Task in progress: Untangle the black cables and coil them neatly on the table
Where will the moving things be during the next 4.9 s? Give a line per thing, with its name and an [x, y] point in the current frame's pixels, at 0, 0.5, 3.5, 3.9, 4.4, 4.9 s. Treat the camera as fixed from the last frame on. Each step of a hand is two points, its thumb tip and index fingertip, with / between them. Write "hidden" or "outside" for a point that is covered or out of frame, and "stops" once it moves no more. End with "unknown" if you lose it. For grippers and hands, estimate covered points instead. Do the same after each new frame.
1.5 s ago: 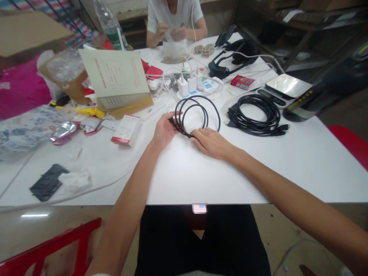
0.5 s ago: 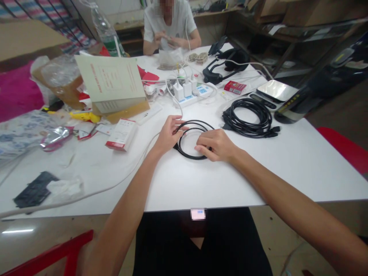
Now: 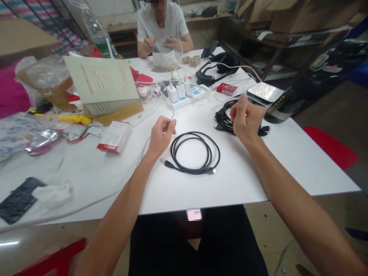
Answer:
black cable: [236, 118] [237, 117] [196, 114] [181, 118] [191, 108] [195, 151]
left hand: [177, 121]/[171, 126] [172, 117]/[175, 121] [174, 120]/[178, 124] [173, 118]/[177, 124] [188, 140]/[189, 129] [179, 122]/[185, 124]
right hand: [243, 97]/[230, 119] [232, 126]/[235, 124] [300, 21]/[250, 61] [177, 127]/[178, 126] [191, 119]/[192, 118] [181, 174]/[192, 167]

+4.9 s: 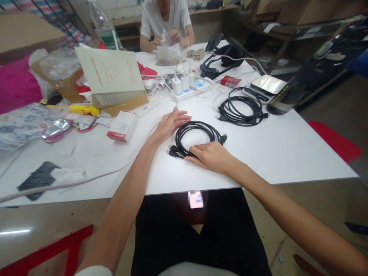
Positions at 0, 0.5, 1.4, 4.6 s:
black cable: [198, 138] [196, 140] [195, 145] [195, 145]
black cable: [241, 108] [241, 108] [241, 108] [196, 102]
left hand: [184, 110]/[188, 114] [192, 131]/[194, 122] [179, 106]/[184, 113] [150, 103]/[163, 104]
right hand: [185, 159]/[195, 155] [197, 200]/[195, 195] [194, 195]/[195, 188] outside

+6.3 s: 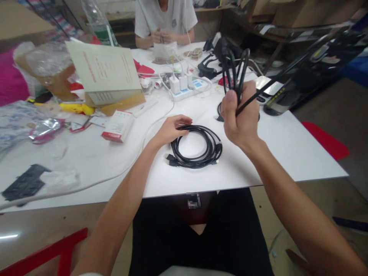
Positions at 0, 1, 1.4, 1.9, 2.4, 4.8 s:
black cable: [237, 113] [237, 113] [237, 113] [241, 117] [241, 115] [187, 86]
left hand: [190, 134]/[193, 123] [189, 132]/[193, 121] [190, 124]/[194, 123] [183, 113]/[185, 118] [179, 110]/[181, 113] [166, 110]/[165, 105]

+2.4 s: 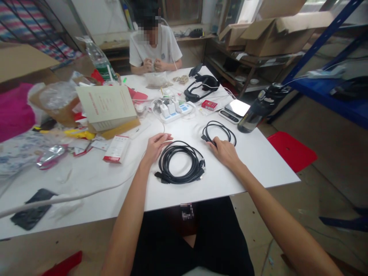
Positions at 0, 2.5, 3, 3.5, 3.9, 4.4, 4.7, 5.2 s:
black cable: [180, 164] [180, 164] [180, 164] [180, 164] [180, 164] [181, 165] [188, 156] [191, 146]
black cable: [181, 163] [181, 163] [181, 163] [181, 163] [181, 163] [182, 164] [188, 154] [191, 144]
black cable: [181, 160] [181, 160] [181, 160] [181, 160] [181, 160] [182, 162] [189, 153] [191, 143]
black cable: [219, 135] [172, 121] [166, 129] [187, 101] [182, 159] [182, 161] [189, 152] [191, 143]
left hand: [168, 135]/[170, 136] [158, 134]/[157, 129] [156, 131]/[157, 127] [153, 129]/[159, 125] [160, 136]/[170, 134] [174, 153]/[178, 140] [178, 146]/[180, 137] [180, 143]/[178, 135]
right hand: [209, 143]/[214, 144] [196, 31]/[188, 55] [164, 140]/[172, 136] [187, 100]/[193, 112] [173, 177]/[183, 174] [172, 188]/[180, 177] [183, 173]/[185, 165] [191, 153]/[192, 143]

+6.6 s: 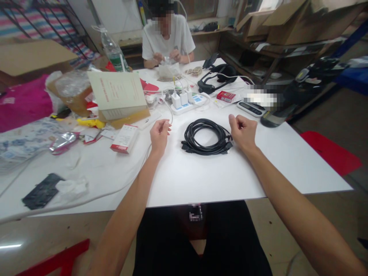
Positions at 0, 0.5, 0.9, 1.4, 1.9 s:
black cable: [207, 138] [205, 138] [206, 134] [218, 122] [218, 122]
black cable: [207, 136] [205, 137] [206, 132] [218, 121] [218, 121]
black cable: [208, 136] [205, 136] [207, 131] [219, 120] [218, 120]
black cable: [208, 135] [205, 135] [207, 130] [219, 119] [219, 120]
right hand: [230, 116]/[239, 131] [208, 145]/[218, 137] [200, 151]/[211, 144] [213, 131]/[225, 125] [220, 124]/[226, 122]

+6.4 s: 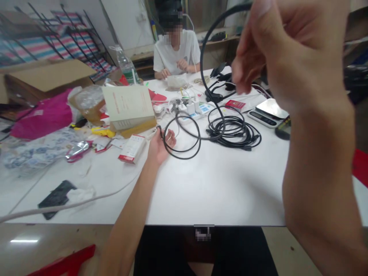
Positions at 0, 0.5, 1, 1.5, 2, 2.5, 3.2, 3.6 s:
black cable: [191, 132] [192, 135] [181, 143] [187, 151] [189, 160] [194, 164] [197, 177] [197, 177]
left hand: [160, 126]/[163, 132] [163, 132]/[166, 133] [172, 133]/[176, 132] [176, 131]/[176, 139] [186, 141]/[184, 136] [193, 149]/[194, 145] [178, 132]/[181, 140] [174, 130]/[176, 130]

